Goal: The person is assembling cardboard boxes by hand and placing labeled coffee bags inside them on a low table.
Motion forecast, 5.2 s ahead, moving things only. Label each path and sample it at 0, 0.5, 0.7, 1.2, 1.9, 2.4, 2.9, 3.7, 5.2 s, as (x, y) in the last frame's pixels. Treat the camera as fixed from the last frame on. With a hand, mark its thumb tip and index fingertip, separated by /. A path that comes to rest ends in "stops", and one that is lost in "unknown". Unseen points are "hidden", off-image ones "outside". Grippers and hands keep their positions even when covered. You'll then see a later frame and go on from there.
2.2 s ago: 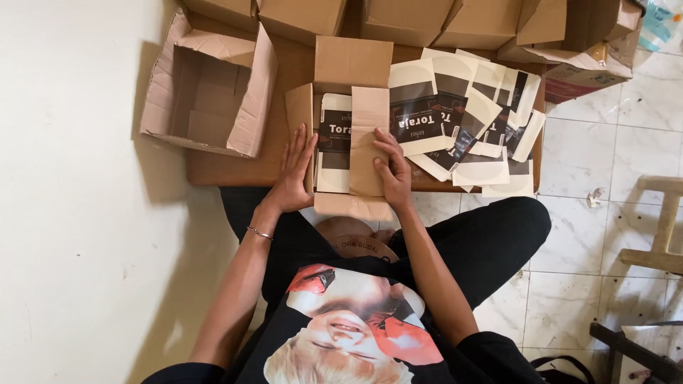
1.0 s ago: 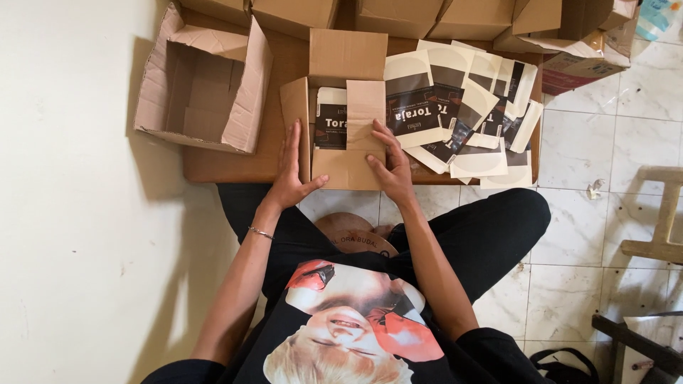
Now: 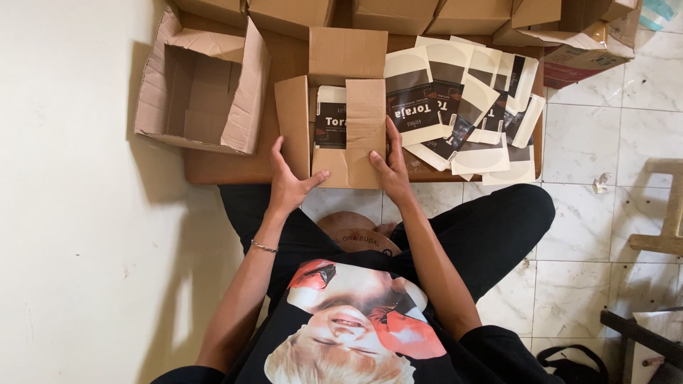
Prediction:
left hand: (330, 174)/(283, 134) (323, 177)/(275, 134) (315, 175)/(281, 134) (335, 161)/(319, 130) (354, 136)/(341, 99) (354, 127)/(341, 93) (355, 132)/(341, 94) (357, 113)/(334, 75) (367, 116)/(319, 62)
right hand: (371, 153)/(388, 119) (371, 153)/(387, 120) (372, 153)/(388, 119) (372, 153)/(388, 119) (372, 154)/(387, 121) (370, 153)/(387, 120) (370, 121)/(398, 86) (353, 102)/(395, 62) (367, 106)/(390, 58)

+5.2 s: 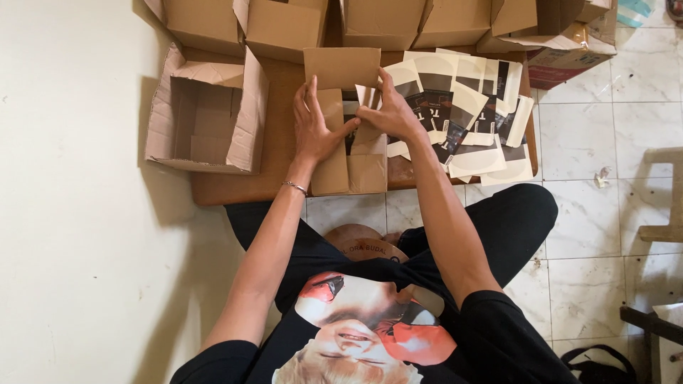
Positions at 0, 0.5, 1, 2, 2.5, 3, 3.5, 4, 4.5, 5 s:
left hand: (362, 122)/(313, 77) (362, 130)/(312, 70) (363, 132)/(320, 73) (358, 92)/(342, 97) (351, 91)/(344, 96) (366, 110)/(353, 110) (352, 123)/(350, 113) (343, 124)/(342, 96) (355, 117)/(342, 85) (353, 109)/(344, 79)
right hand: (361, 113)/(379, 68) (367, 109)/(380, 69) (365, 107)/(374, 62) (372, 108)/(369, 86) (371, 112)/(363, 94) (379, 103)/(381, 93) (361, 107)/(364, 91) (353, 126)/(354, 95) (358, 133)/(360, 99) (350, 158)/(366, 112)

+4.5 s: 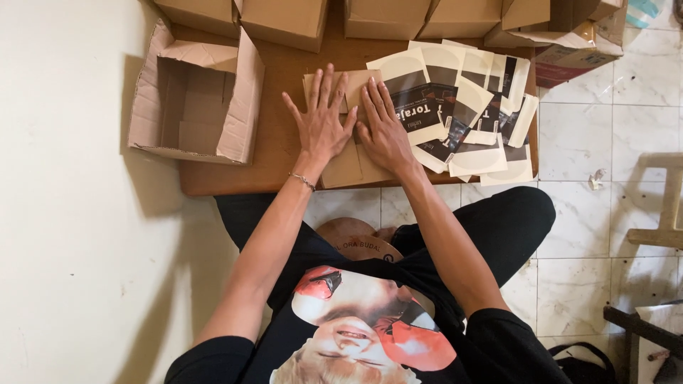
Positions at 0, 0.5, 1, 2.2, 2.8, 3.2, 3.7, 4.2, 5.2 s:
left hand: (358, 108)/(346, 73) (356, 100)/(348, 67) (358, 151)/(353, 116) (364, 118)/(359, 81) (365, 121)/(360, 82) (367, 120)/(361, 82) (364, 122)/(359, 83) (351, 119)/(353, 88) (444, 269)/(433, 267)
right hand: (361, 125)/(365, 89) (351, 151)/(370, 103) (361, 137)/(367, 100) (324, 199)/(315, 187) (318, 198)/(317, 179) (325, 176)/(306, 180) (322, 182)/(305, 183) (354, 145)/(367, 118) (361, 130)/(379, 92)

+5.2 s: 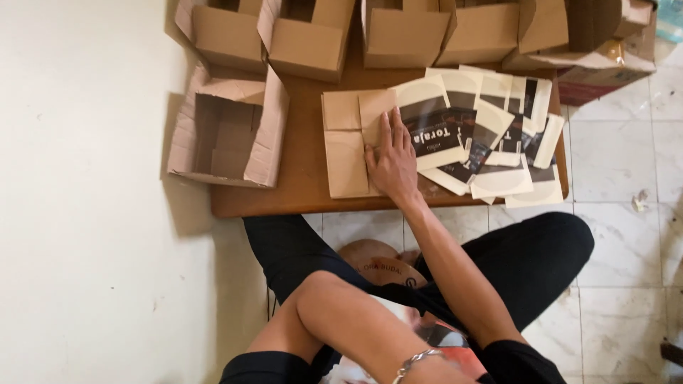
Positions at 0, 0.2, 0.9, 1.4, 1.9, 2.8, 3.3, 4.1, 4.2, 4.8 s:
small cardboard box with coffee bags: (362, 143) (357, 141) (360, 139) (358, 139) (354, 138) (350, 142) (337, 152) (329, 161) stops
left hand: (458, 288)/(447, 286) (465, 317)/(452, 311) (492, 360)/(507, 325) (363, 159)/(344, 126) (357, 133)/(343, 102) (346, 134)/(327, 104) (332, 144)/(312, 114) (270, 163)/(234, 140) (276, 162)/(257, 160) (278, 143)/(261, 152)
right hand: (366, 149)/(383, 114) (362, 149)/(378, 114) (368, 147)/(383, 111) (367, 147)/(389, 111) (372, 147)/(393, 114) (378, 151)/(390, 121) (364, 160)/(376, 131) (356, 165)/(366, 136) stops

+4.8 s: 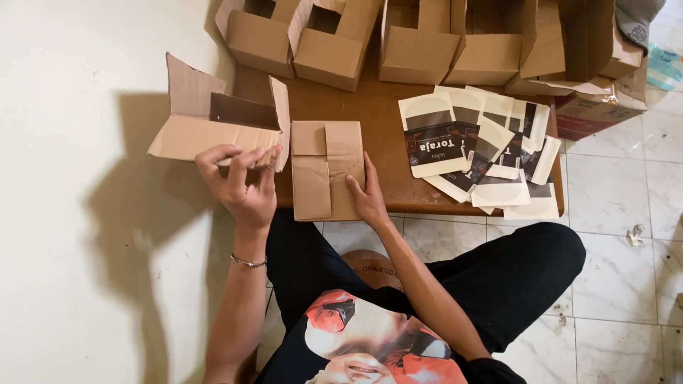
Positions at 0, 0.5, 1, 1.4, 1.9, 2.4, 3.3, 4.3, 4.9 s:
small cardboard box with coffee bags: (328, 170) (339, 172) (329, 170) (329, 170) (329, 170) (313, 164) (280, 146) (261, 129) (266, 130)
worn open cardboard box: (229, 117) (250, 131) (356, 138) (420, 148) (414, 160) (391, 159) (360, 153) stops
open brown cardboard box: (261, 32) (261, 32) (261, 32) (261, 32) (261, 32) (261, 32) (261, 32) (261, 32) (254, 10)
left hand: (280, 143)/(263, 149) (296, 194)/(279, 197) (348, 225)/(346, 223) (402, 233)/(410, 230) (362, 227)/(369, 217) (335, 193)/(319, 164) (314, 156)/(300, 124) (298, 136)/(277, 107) (302, 136)/(281, 107)
right hand: (347, 178)/(364, 152) (345, 146)/(322, 146) (438, 137)/(391, 133) (455, 157)/(458, 136) (462, 160)/(450, 151) (437, 148)/(434, 147) (401, 154)/(410, 133) (299, 82)/(293, 53) (293, 37)/(280, 12)

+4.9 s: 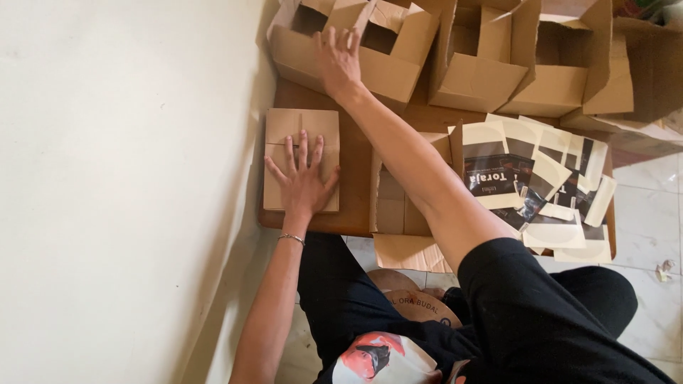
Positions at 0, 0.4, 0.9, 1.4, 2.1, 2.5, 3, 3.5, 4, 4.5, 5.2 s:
small cardboard box with coffee bags: (302, 160) (302, 157) (303, 161) (303, 159) (303, 158) (305, 154) (305, 151) (298, 124) (295, 82) (290, 79) (285, 99)
open brown cardboard box: (309, 41) (296, 22) (363, 23) (481, 24) (446, 72) (434, 106) stops
open brown cardboard box: (390, 53) (390, 53) (390, 53) (390, 53) (390, 53) (366, 71) (371, 71) (360, 111) stops
left hand: (339, 168)/(318, 137) (338, 166)/(318, 134) (339, 168)/(319, 138) (337, 168)/(318, 137) (335, 165)/(315, 133) (344, 175)/(320, 131) (342, 172)/(323, 125) (341, 138)/(317, 95) (334, 95)/(316, 53) (326, 73)/(314, 60) (345, 234)/(339, 198)
right hand: (333, 62)/(323, 37) (317, 44)/(306, 24) unknown

